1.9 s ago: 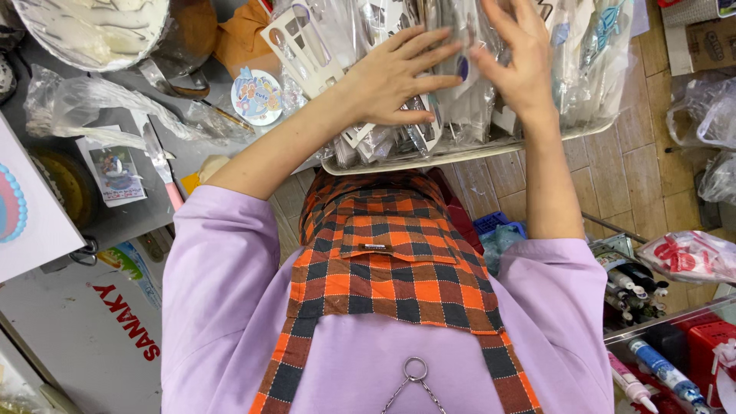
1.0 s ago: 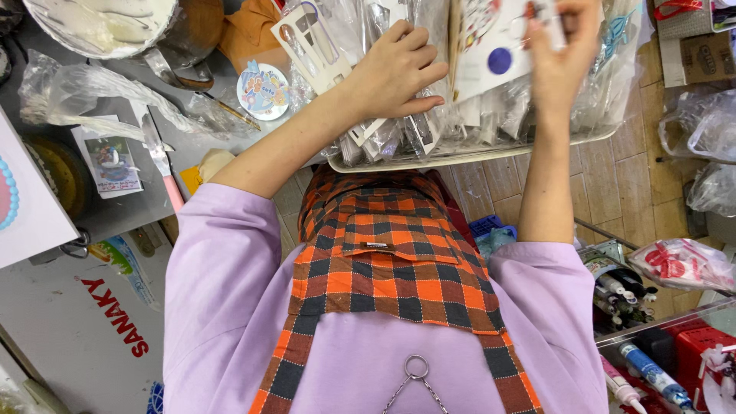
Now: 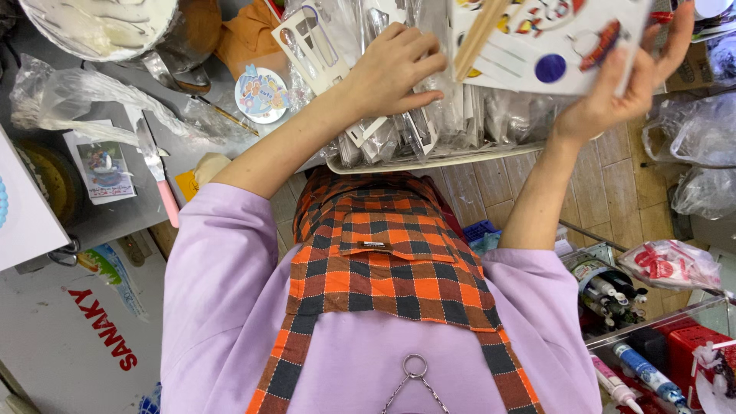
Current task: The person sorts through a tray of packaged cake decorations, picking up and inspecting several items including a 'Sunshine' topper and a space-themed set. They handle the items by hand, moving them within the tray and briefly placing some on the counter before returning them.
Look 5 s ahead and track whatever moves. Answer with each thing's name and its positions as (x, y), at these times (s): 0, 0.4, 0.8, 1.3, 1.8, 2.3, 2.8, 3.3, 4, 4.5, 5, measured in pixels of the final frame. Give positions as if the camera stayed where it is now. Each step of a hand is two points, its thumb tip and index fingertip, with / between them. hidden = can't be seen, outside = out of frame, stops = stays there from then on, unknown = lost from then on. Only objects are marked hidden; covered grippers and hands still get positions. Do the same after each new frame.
space-themed topper packet with wooden sticks: (546, 26) (560, 17) (522, 20) (492, 41) (432, 50) (400, 53) (382, 58) (389, 68) (401, 71) (396, 66) (409, 83)
left hand: (436, 94)/(437, 63) (459, 40)/outside (412, 26)/outside (417, 50)/outside (370, 78)/(363, 59) (347, 95)/(340, 77) (328, 96)/(323, 81) (336, 104)/(329, 86) (338, 85)/(335, 71) (335, 86)/(332, 69) (351, 86)/(349, 66)
right hand: (619, 58)/(604, 63) (639, 74)/(643, 28) (530, 67)/(536, 34) (504, 78)/(512, 43) (463, 86)/(558, 15) (458, 56)/(476, 67) (554, 25)/(564, 25) (511, 73)/(515, 34) (485, 96)/(496, 59) (452, 113)/(498, 68) (433, 148)/(449, 108)

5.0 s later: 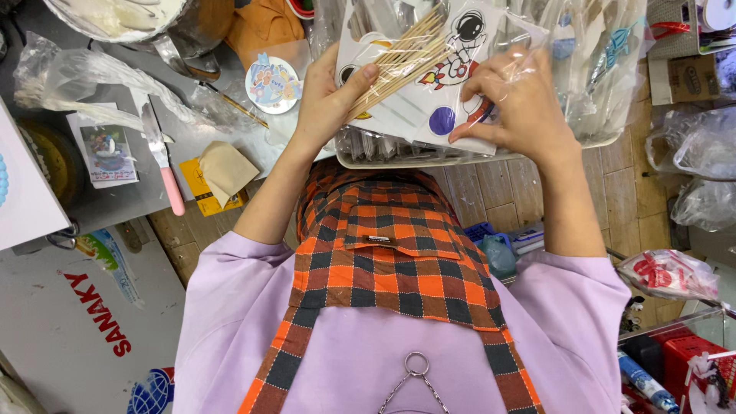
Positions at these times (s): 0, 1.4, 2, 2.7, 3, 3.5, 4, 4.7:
space-themed topper packet with wooden sticks: (435, 69) (414, 47) (430, 46) (460, 29) (453, 41) (451, 46) (464, 48) (572, 52)
small red UFO cutout: hidden hidden (523, 38) (334, 60) (273, 67) stops
left hand: (375, 68)/(373, 47) (420, 117)/(420, 101) (430, 94)/(443, 95) (438, 92)/(455, 91) (443, 98)/(456, 89) (435, 97)/(446, 86) (443, 114)/(459, 107) (427, 108)/(417, 63)
right hand: (452, 138)/(472, 98) (438, 114)/(471, 84) (469, 37)/(467, 18) unknown

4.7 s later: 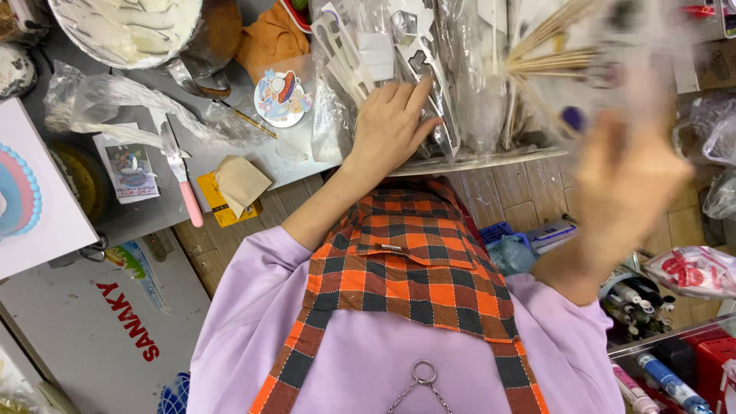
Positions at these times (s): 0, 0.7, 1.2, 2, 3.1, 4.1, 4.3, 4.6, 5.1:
space-themed topper packet with wooden sticks: (587, 63) (597, 57) (606, 52) stops
topper packet with blocky game characters: (428, 75) (428, 68) (437, 79) (439, 104) (443, 97) (452, 109) (447, 110) stops
left hand: (440, 123)/(429, 80) (441, 129)/(438, 98) (432, 127)/(436, 89) (478, 80)/(440, 64) unknown
right hand: (598, 124)/(612, 97) (443, 63)/(444, 39) (520, 41)/outside (540, 39)/outside (481, 79)/(514, 16) (527, 65)/(542, 16) (513, 77)/(539, 23) (535, 74)/(547, 24) (506, 86)/(532, 26)

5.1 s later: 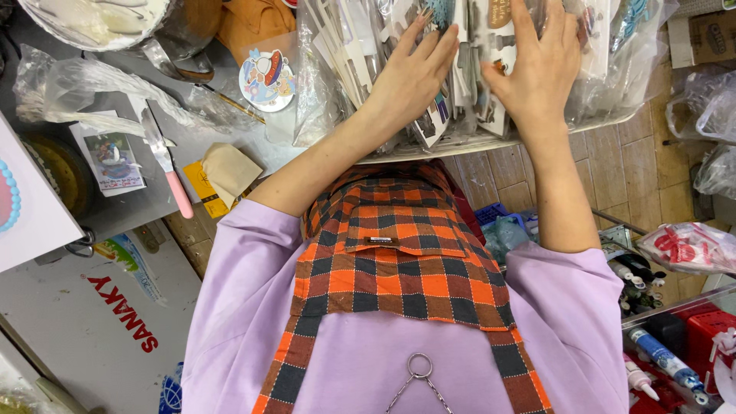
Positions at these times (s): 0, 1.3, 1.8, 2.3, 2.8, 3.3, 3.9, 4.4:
topper packet with blocky game characters: (428, 94) (429, 94) (434, 102) (413, 103) (420, 92) (406, 98) (424, 80) hidden
topper packet with brown bear pictures: (497, 67) (506, 74) (502, 78) (504, 82) hidden hidden hidden hidden
topper packet with green cutouts: hidden hidden (483, 52) (467, 53) hidden hidden hidden hidden
left hand: (430, 74)/(451, 33) (430, 73)/(437, 42) (457, 69)/(463, 60) (420, 82)/(424, 78) (442, 109)/(475, 91) (421, 127)/(421, 93) (390, 68)/(398, 50) (388, 86)/(407, 52)
right hand: (491, 68)/(517, 1) (512, 62)/(509, 20) (514, 61)/(510, 28) (510, 65)/(513, 28) (480, 63)/(500, 24) (502, 53)/(506, 15) (482, 69)/(491, 14) (439, 59)/(466, 12)

